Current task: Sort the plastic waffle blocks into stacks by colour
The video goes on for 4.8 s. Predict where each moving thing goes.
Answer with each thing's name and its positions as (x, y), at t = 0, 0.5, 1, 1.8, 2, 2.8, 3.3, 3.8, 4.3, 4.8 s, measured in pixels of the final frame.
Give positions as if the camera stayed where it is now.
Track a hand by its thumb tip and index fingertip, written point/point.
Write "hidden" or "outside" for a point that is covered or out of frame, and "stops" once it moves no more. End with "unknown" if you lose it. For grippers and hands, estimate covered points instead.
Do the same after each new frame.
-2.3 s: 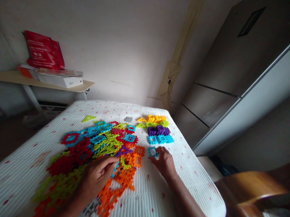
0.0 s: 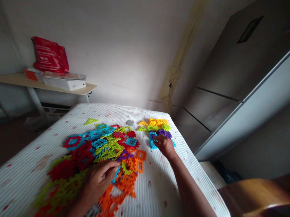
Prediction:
light blue square waffle block: (153, 138) (154, 144) stops
light blue window-pattern waffle block: (131, 142) (131, 142) (131, 142) (131, 142) (131, 142) (131, 142) (131, 142) (135, 140) (124, 147) (109, 158)
left hand: (116, 168)/(119, 168) (117, 168)/(120, 168) (117, 168)/(120, 168) (117, 168)/(120, 168) (117, 168)/(120, 168) (117, 168)/(121, 168) (116, 168)/(119, 168) (116, 168)/(120, 167) (111, 160)/(111, 151) (108, 158)/(105, 157)
right hand: (154, 141)/(153, 141) (157, 146)/(156, 146) (157, 149)/(154, 145) (155, 147)/(155, 147) (155, 147)/(154, 145) (133, 144)/(131, 144) (135, 147)/(132, 144) (138, 143)/(137, 143) (134, 145)/(134, 147) (116, 164)/(119, 150)

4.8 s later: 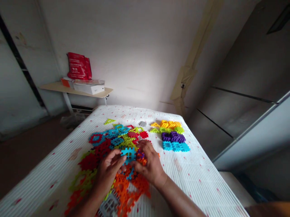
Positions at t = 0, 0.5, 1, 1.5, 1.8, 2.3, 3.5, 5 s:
light blue window-pattern waffle block: (129, 155) (133, 160) (134, 160) (167, 140) (180, 144) stops
light blue square waffle block: (130, 174) (130, 174) (130, 174) (130, 174) (130, 174) (130, 174) hidden (132, 161)
left hand: (126, 155)/(123, 154) (129, 160)/(124, 162) (128, 158)/(123, 157) (127, 157)/(126, 156) (129, 159)/(128, 160) (130, 161)/(129, 161) (122, 158)/(127, 156) (130, 159)/(125, 158)
right hand: (133, 161)/(135, 149) (128, 169)/(129, 150) (124, 173)/(131, 151) (162, 146)/(164, 139) (180, 145)/(182, 144) (178, 147)/(179, 147) (127, 181)/(129, 167) (131, 172)/(135, 158)

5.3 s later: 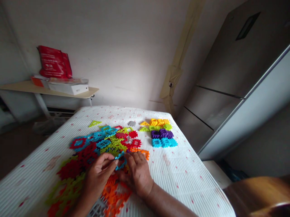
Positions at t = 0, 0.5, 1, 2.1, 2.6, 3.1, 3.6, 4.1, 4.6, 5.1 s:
light blue square waffle block: (120, 162) (121, 159) (156, 141) (157, 142) (157, 142) (157, 142) (157, 142) (157, 142) hidden hidden
light blue square waffle block: hidden hidden hidden hidden (104, 128) (106, 126) (128, 154) (137, 156) (154, 141) (156, 140)
left hand: (119, 160)/(112, 159) (119, 159)/(113, 157) (115, 158)/(113, 152) (91, 150)/(91, 147) (108, 124)/(106, 122) (110, 126)/(108, 123) (123, 159)/(131, 145) (128, 161)/(136, 150) (113, 150)/(115, 135) (81, 142)/(83, 139)
right hand: (118, 172)/(122, 157) (124, 167)/(126, 153) (157, 143)/(160, 143) (143, 149)/(144, 154) (142, 150)/(143, 156) (143, 150)/(143, 156) (139, 154)/(137, 152) (132, 162)/(133, 156) (153, 144)/(155, 137) (155, 142)/(158, 143)

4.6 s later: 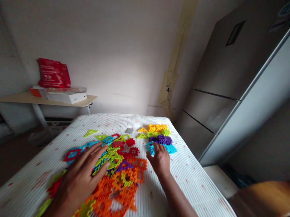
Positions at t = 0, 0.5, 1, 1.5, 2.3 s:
left hand: (106, 162)/(108, 146) (74, 155)/(76, 151) (77, 155)/(79, 150) (109, 137)/(108, 135) (112, 134)/(112, 134)
right hand: (150, 152)/(152, 144) (153, 150)/(156, 150) (153, 150)/(155, 149) (145, 153)/(144, 153) (144, 155)/(143, 157)

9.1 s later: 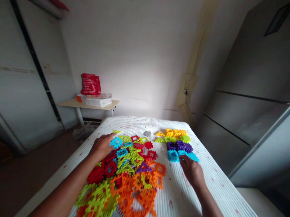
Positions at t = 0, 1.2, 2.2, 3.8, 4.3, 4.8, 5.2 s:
light blue square waffle block: (116, 142) (184, 154) stops
light blue square frame waffle block: hidden (114, 145) (114, 145) hidden (137, 165) (140, 168) (141, 168)
left hand: (111, 145)/(116, 135) (128, 165)/(131, 155) (127, 165)/(130, 157) unknown
right hand: (181, 159)/(178, 159) (185, 155)/(187, 155) (183, 156)/(186, 155) (155, 170)/(154, 163) (151, 176)/(152, 168) (146, 181)/(148, 170) (145, 182)/(147, 170)

